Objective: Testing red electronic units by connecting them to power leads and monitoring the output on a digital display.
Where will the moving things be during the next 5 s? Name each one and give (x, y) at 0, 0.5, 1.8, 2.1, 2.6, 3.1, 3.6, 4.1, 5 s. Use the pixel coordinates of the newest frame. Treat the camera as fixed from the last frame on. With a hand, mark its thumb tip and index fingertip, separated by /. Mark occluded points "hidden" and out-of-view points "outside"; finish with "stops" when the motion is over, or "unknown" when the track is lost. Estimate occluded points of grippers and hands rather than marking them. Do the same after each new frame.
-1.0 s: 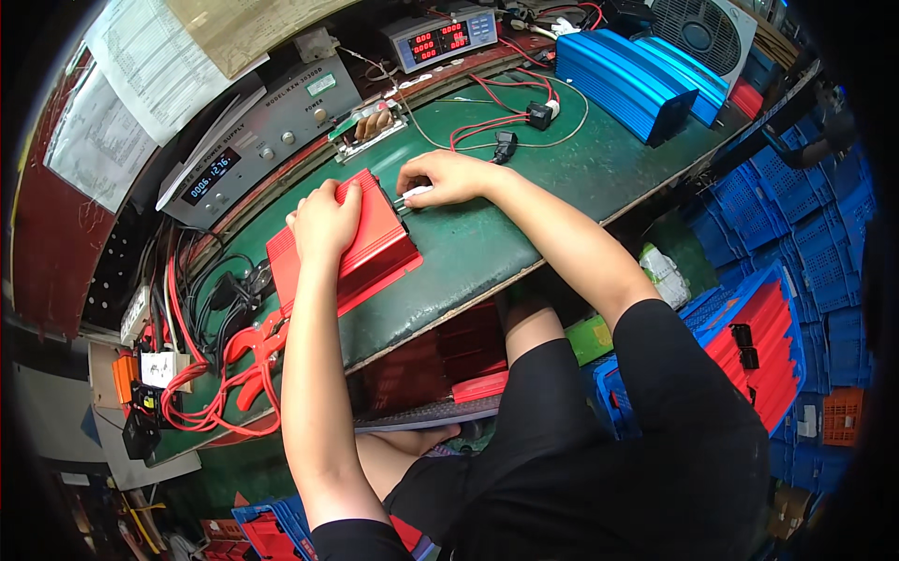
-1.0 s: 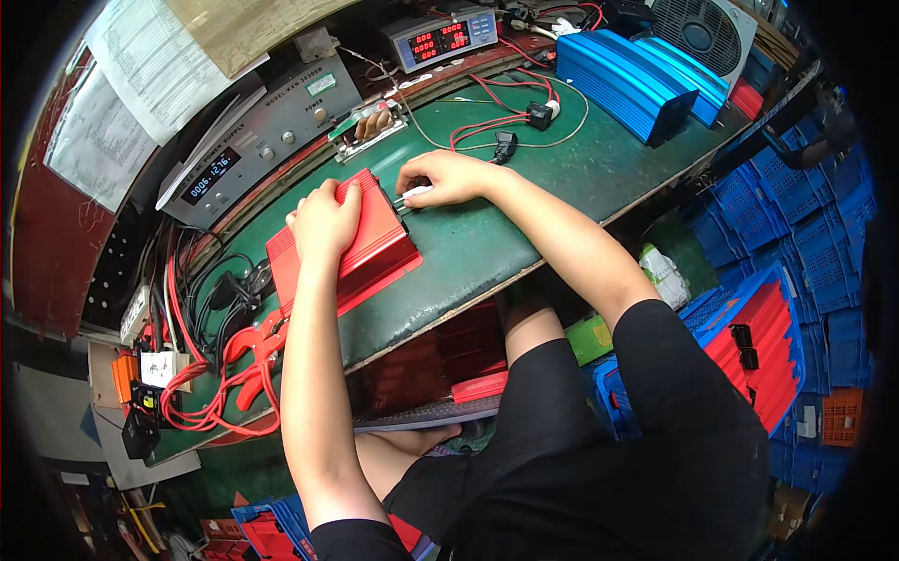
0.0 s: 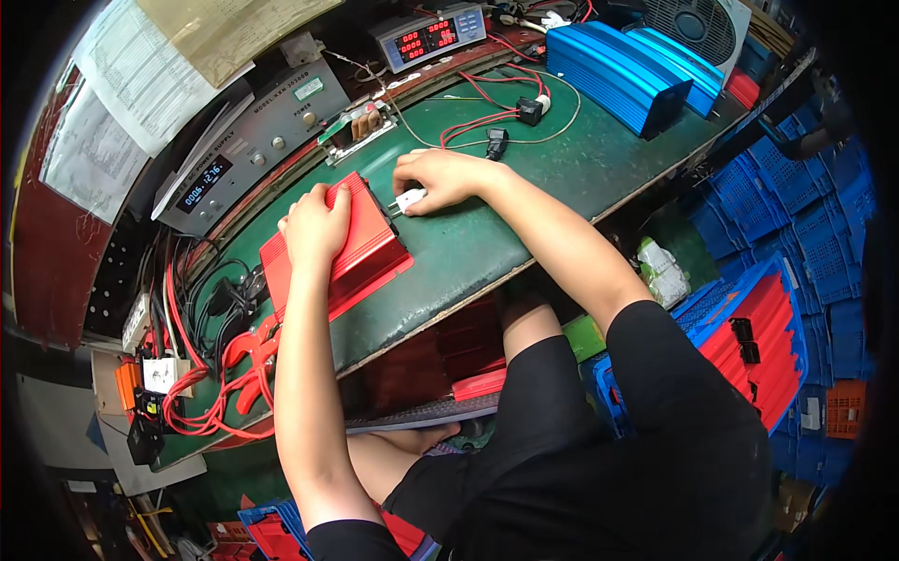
red metal inverter unit: (337, 245) (333, 259) (340, 269) stops
white test plug with red leads: (410, 201) (395, 192) (409, 205) (408, 198) (397, 212) (400, 214) (403, 209) (400, 213) (398, 215)
left hand: (345, 189)/(329, 193) (362, 172)/(350, 182) (374, 182)/(366, 186) (377, 184)/(367, 187) stops
right hand: (412, 212)/(405, 192) (393, 205)/(387, 183) (417, 222)/(403, 198) (417, 215)/(403, 192) (399, 231)/(390, 206) (401, 235)/(393, 207) (406, 230)/(399, 205) (402, 232)/(397, 205) (399, 237)/(393, 208)

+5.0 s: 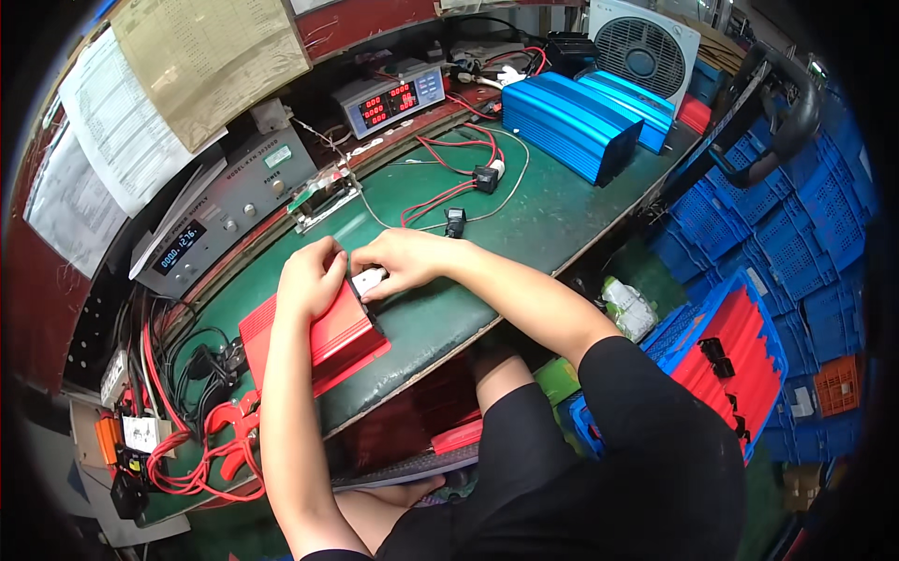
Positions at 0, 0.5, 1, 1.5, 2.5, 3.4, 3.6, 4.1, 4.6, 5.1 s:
left hand: (343, 256)/(337, 256) (344, 252)/(336, 251) (347, 254)/(339, 254) (345, 250)/(340, 251) (323, 239)/(331, 241) (343, 254)/(339, 254) (330, 249)/(333, 252) (335, 251)/(338, 251) stops
right hand: (370, 303)/(363, 274) (370, 299)/(362, 274) (376, 297)/(371, 273) (373, 296)/(365, 271) (351, 240)/(359, 237) (356, 262)/(366, 257) (366, 294)/(367, 276) (372, 296)/(366, 276) stops

